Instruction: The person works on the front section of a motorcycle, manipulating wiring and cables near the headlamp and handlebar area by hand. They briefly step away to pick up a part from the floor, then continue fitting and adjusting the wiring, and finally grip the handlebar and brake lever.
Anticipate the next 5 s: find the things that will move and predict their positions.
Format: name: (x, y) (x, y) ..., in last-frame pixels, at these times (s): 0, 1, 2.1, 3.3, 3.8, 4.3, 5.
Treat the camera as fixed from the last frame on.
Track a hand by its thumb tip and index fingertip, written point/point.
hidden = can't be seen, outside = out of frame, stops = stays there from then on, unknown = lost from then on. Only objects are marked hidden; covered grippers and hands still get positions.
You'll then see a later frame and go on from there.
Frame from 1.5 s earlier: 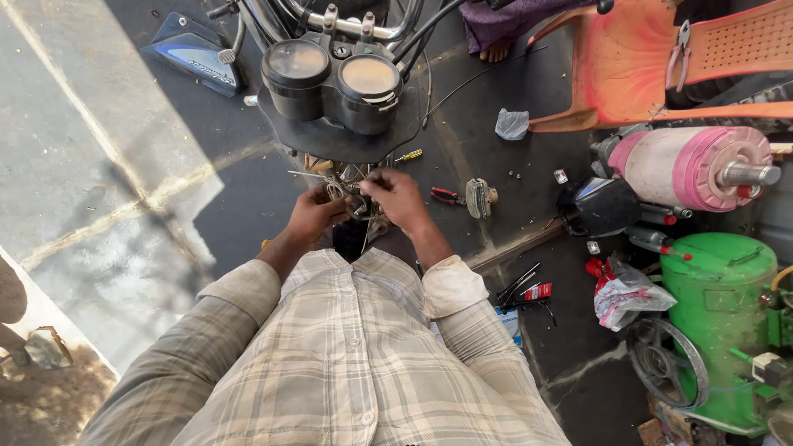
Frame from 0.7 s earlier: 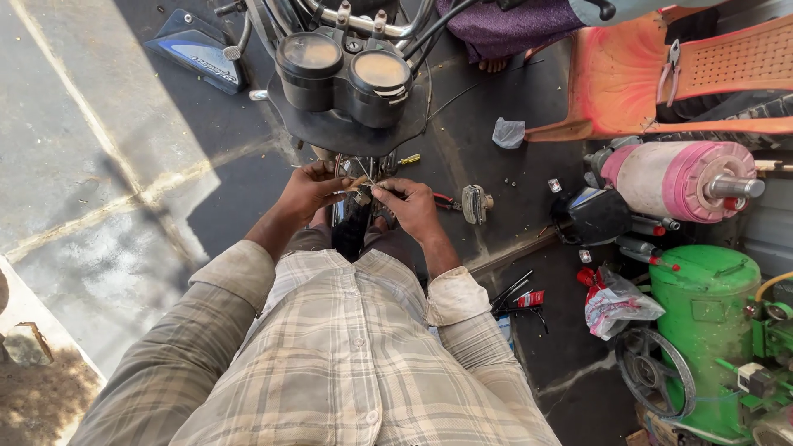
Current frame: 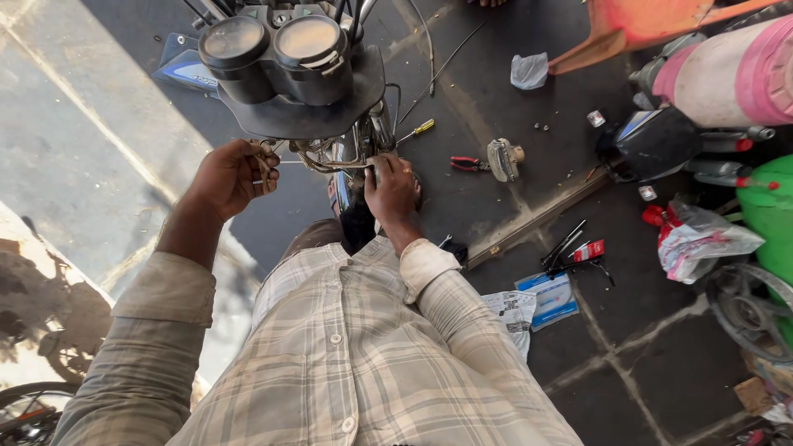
dusty wiring bundle with connectors: (304, 156) (292, 148) (277, 155) (285, 154) (293, 146) (309, 148) (309, 152)
left hand: (253, 144)/(262, 150) (263, 133)/(274, 146) (259, 148)/(260, 153) (270, 126)/(277, 135) (271, 116)/(273, 120) (276, 141)/(274, 125) (270, 159)/(289, 178)
right hand: (367, 169)/(372, 161) (287, 235)/(283, 228) (299, 169)/(290, 191) (293, 165)/(305, 149) (307, 159)/(312, 149) (321, 159)/(325, 152) (321, 161)/(320, 155)

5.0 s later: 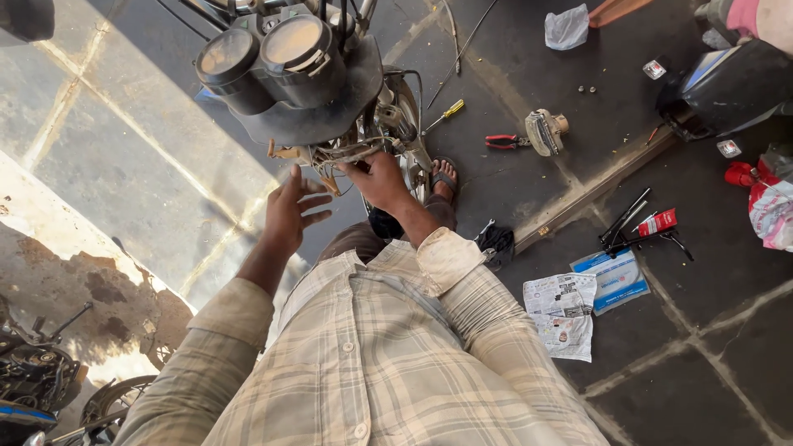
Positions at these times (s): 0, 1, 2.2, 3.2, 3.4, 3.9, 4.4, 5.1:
dusty wiring bundle with connectors: (328, 159) (325, 168) (319, 159) (314, 147) (315, 148) (327, 147) stops
left hand: (294, 170)/(316, 186) (307, 171)/(308, 164) (317, 171)/(292, 180) (287, 148)/(280, 145) (291, 144)/(276, 140) (291, 139)/(289, 133) (301, 139)/(296, 139) (308, 143)/(302, 135)
right hand: (340, 165)/(339, 160) (353, 222)/(333, 218) (333, 147)/(331, 142) (337, 149)/(338, 139) (338, 157)/(337, 145) (370, 131)/(367, 122) (329, 161)/(336, 144) (334, 167)/(339, 157)

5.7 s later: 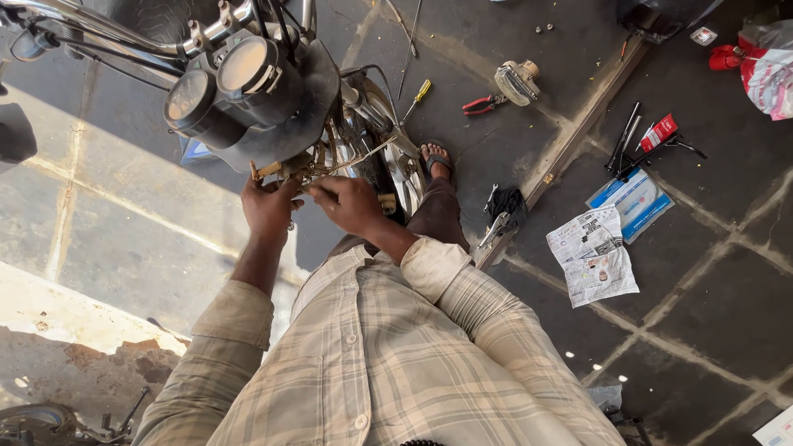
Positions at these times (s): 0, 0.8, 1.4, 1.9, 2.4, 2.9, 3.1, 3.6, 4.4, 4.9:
dusty wiring bundle with connectors: (312, 167) (316, 169) (307, 172) (313, 175) (311, 179) (305, 178) (305, 176) (306, 174) (303, 176) (300, 181)
left hand: (296, 177)/(280, 168) (294, 178)/(291, 175) (293, 179)/(291, 175) (302, 177)/(285, 166) (294, 177)/(285, 164) (292, 171)/(286, 168) (289, 170)/(283, 167) (288, 162)/(281, 160) (283, 168)/(278, 163) (287, 185)/(284, 173)
right hand: (313, 189)/(313, 182) (345, 110)/(353, 102) (320, 182)/(321, 176) (313, 198)/(310, 192) (316, 173)/(324, 167) (314, 172)/(320, 170) (317, 154)/(324, 157) (318, 176)/(324, 174) (315, 172)/(313, 163) (306, 186)/(315, 174)

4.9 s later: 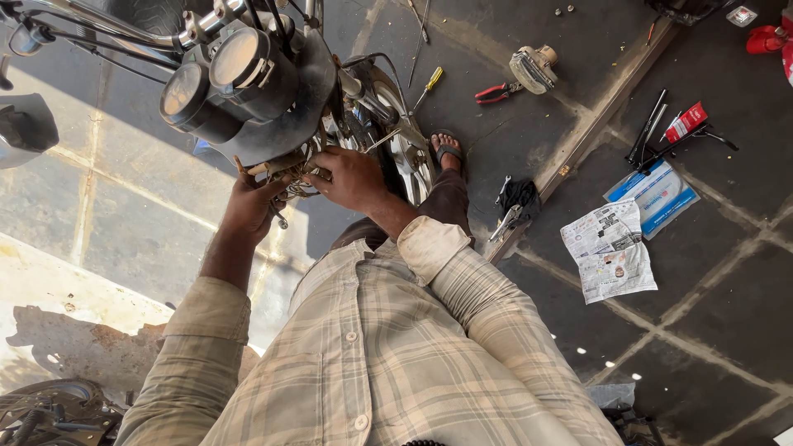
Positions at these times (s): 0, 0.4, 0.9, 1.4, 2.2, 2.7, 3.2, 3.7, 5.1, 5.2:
dusty wiring bundle with connectors: (299, 175) (302, 174) (301, 173) (310, 171) (308, 171) (303, 169) (301, 166) (309, 163) (293, 107) (293, 107)
left hand: (286, 179)/(283, 167) (290, 179)/(274, 164) (293, 184)/(277, 161) (301, 180)/(283, 164) (299, 181)/(281, 168) (280, 171)/(279, 167) (286, 165)/(280, 161) (285, 179)/(290, 175) (294, 127)/(290, 116) (278, 122)/(277, 111)
right hand: (304, 181)/(313, 168) (310, 180)/(315, 171) (319, 172)/(313, 157) (322, 180)/(315, 155) (314, 150)/(320, 141) (310, 150)/(318, 142) (305, 166)/(310, 150) (320, 159)/(322, 148) (512, 292)/(510, 292) (523, 287)/(523, 286)

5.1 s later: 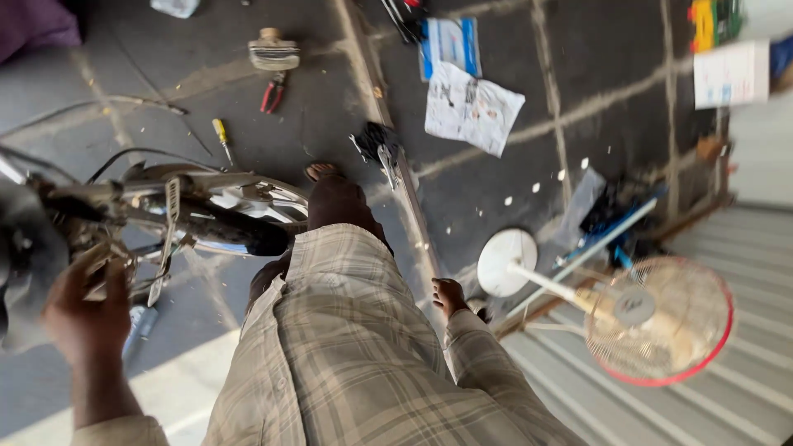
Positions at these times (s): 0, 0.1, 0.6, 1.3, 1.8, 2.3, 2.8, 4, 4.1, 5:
black headlamp cowl: (334, 22) (334, 22) (334, 22) (334, 22) (334, 22) (334, 22) (334, 22) (334, 22) outside outside
left hand: (115, 266)/(103, 259) (96, 270)/(88, 261) (209, 253)/(191, 233) (228, 266)/(233, 277) (196, 229)/(187, 229) (223, 194)/(217, 191) (275, 92)/(256, 84) (313, 170)/(303, 170) (310, 179)/(299, 178) (299, 181)/(290, 181)
right hand: (432, 274)/(432, 276) (437, 265)/(438, 264) (420, 233)/(418, 227) (415, 163)/(415, 170) (391, 146)/(389, 149) (388, 106)/(389, 111) (370, 60)/(365, 64) outside outside (329, 20)/(329, 14)

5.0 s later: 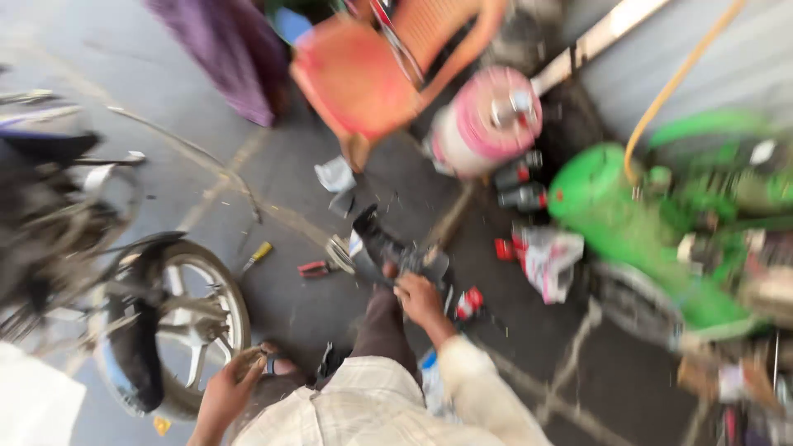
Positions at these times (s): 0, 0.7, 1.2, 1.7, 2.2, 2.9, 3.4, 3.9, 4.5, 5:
black headlamp cowl: (399, 256) (256, 352) (247, 328) (263, 319) (266, 315) (265, 313) (259, 313) (258, 322) (269, 315) (268, 306)
dusty wiring bundle with connectors: (94, 242) (94, 242) (94, 242) (94, 242) (94, 242) (176, 251) (148, 262) (161, 266) (164, 253) (192, 249)
left hand: (262, 363)/(255, 351) (207, 332)/(223, 327) (207, 346)/(206, 337) (222, 332)/(221, 316) (229, 320)/(226, 306) (224, 312)/(217, 311) (224, 303)/(214, 294) (235, 274)/(241, 276) (226, 281)/(233, 279) (217, 273)/(223, 271)
right hand: (395, 290)/(398, 286) (283, 413)/(271, 403) (256, 328)/(261, 324) (260, 265)/(259, 258) (288, 262)/(278, 264) (266, 265)/(263, 270) (260, 277)/(252, 280) (254, 301)/(251, 294) (291, 281)/(287, 277) (252, 326)/(251, 318)

